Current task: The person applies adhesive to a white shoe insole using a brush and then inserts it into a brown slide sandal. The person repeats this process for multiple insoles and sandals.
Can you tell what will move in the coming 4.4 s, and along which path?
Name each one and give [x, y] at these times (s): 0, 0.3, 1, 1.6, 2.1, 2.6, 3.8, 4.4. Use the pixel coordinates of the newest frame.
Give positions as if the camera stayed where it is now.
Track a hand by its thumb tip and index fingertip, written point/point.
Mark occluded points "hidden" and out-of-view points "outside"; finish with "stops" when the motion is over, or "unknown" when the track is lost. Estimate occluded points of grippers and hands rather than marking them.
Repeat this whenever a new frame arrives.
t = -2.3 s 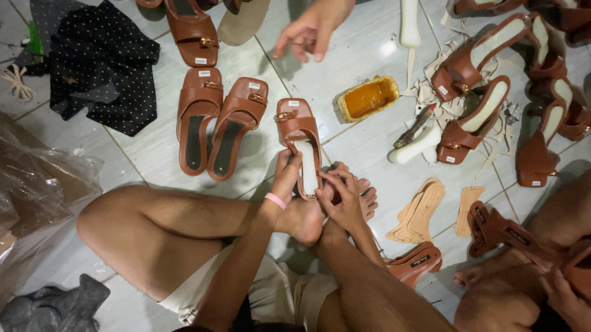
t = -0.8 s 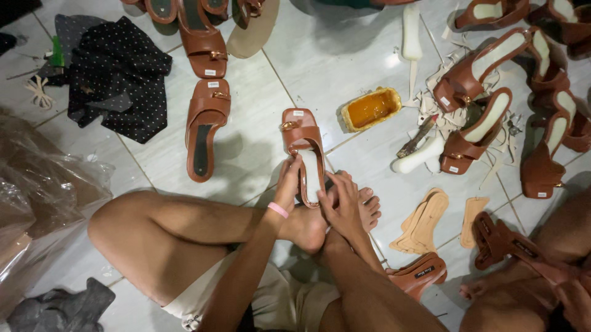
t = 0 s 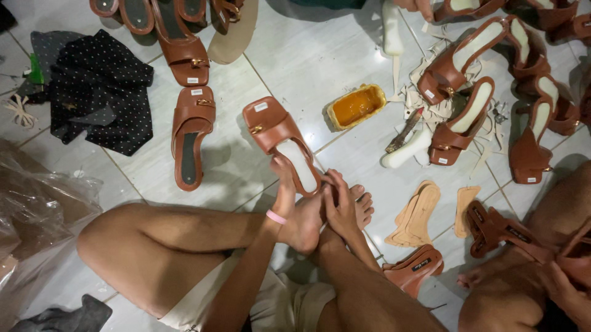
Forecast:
brown slide sandal: [281, 144] [267, 141] [266, 136] [268, 131] [275, 135] [274, 137] [273, 136] [282, 142]
white insole: [297, 164] [287, 161] [287, 156] [289, 152] [295, 156] [293, 157] [293, 157] [297, 163]
left hand: [281, 158]/[287, 148] [264, 153]/[277, 142] [260, 156]/[270, 138] [260, 152]/[273, 134] [269, 158]/[275, 138] [268, 153]/[282, 137] [273, 158]/[277, 141] [274, 146]/[292, 137]
right hand: [325, 189]/[329, 172] [323, 194]/[318, 181] [322, 197]/[313, 183] [321, 196]/[314, 181] [321, 192]/[318, 178] [323, 196]/[316, 182] [323, 196]/[319, 184] [321, 188]/[323, 177]

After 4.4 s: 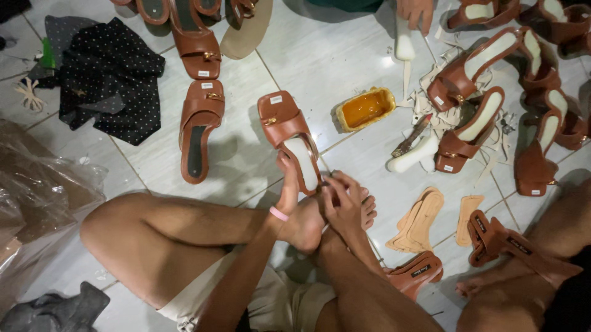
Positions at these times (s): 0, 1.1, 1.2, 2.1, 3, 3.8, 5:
white insole: [302, 162] [301, 160] [302, 161] [307, 166] [307, 168] [308, 170] [287, 170]
left hand: [280, 144]/[298, 136] [278, 149]/[294, 140] [278, 149]/[307, 146] [299, 143]/[295, 144] [304, 171]/[315, 171] [313, 171]/[318, 169] [301, 185]/[319, 168]
right hand: [325, 189]/[327, 177] [326, 199]/[329, 192] [324, 199]/[326, 192] [317, 199]/[324, 183] [320, 199]/[326, 182] [320, 198]/[328, 181] [325, 195]/[336, 175]

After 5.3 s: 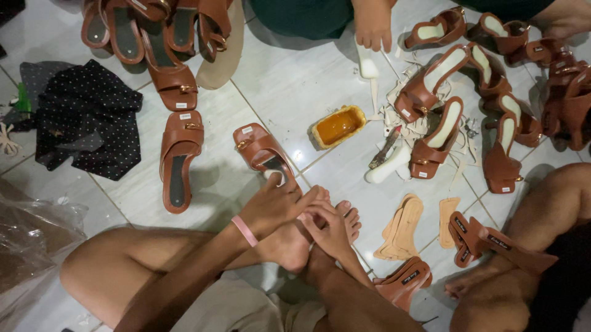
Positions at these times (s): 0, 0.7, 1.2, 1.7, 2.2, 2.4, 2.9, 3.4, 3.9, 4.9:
white insole: [279, 184] [277, 191] [260, 186] [256, 181] [259, 180] [259, 180] [273, 184] [279, 177] [285, 180] [286, 181]
left hand: [296, 205]/[314, 185] [286, 212]/[278, 208] [270, 201]/[264, 198] [265, 194]/[263, 193] [268, 190]/[264, 186] [264, 191]/[263, 189] [278, 196]/[276, 192] [285, 188]/[281, 186] [293, 191]/[286, 189] [295, 191]/[282, 188]
right hand: [302, 218]/[304, 212] [297, 212]/[297, 208] [300, 211]/[296, 203] [409, 128]/[436, 105] [356, 156]/[366, 132] [309, 199]/[310, 181] [290, 212]/[294, 194] [325, 194]/[323, 185] [308, 203]/[312, 188] [304, 204]/[310, 189]

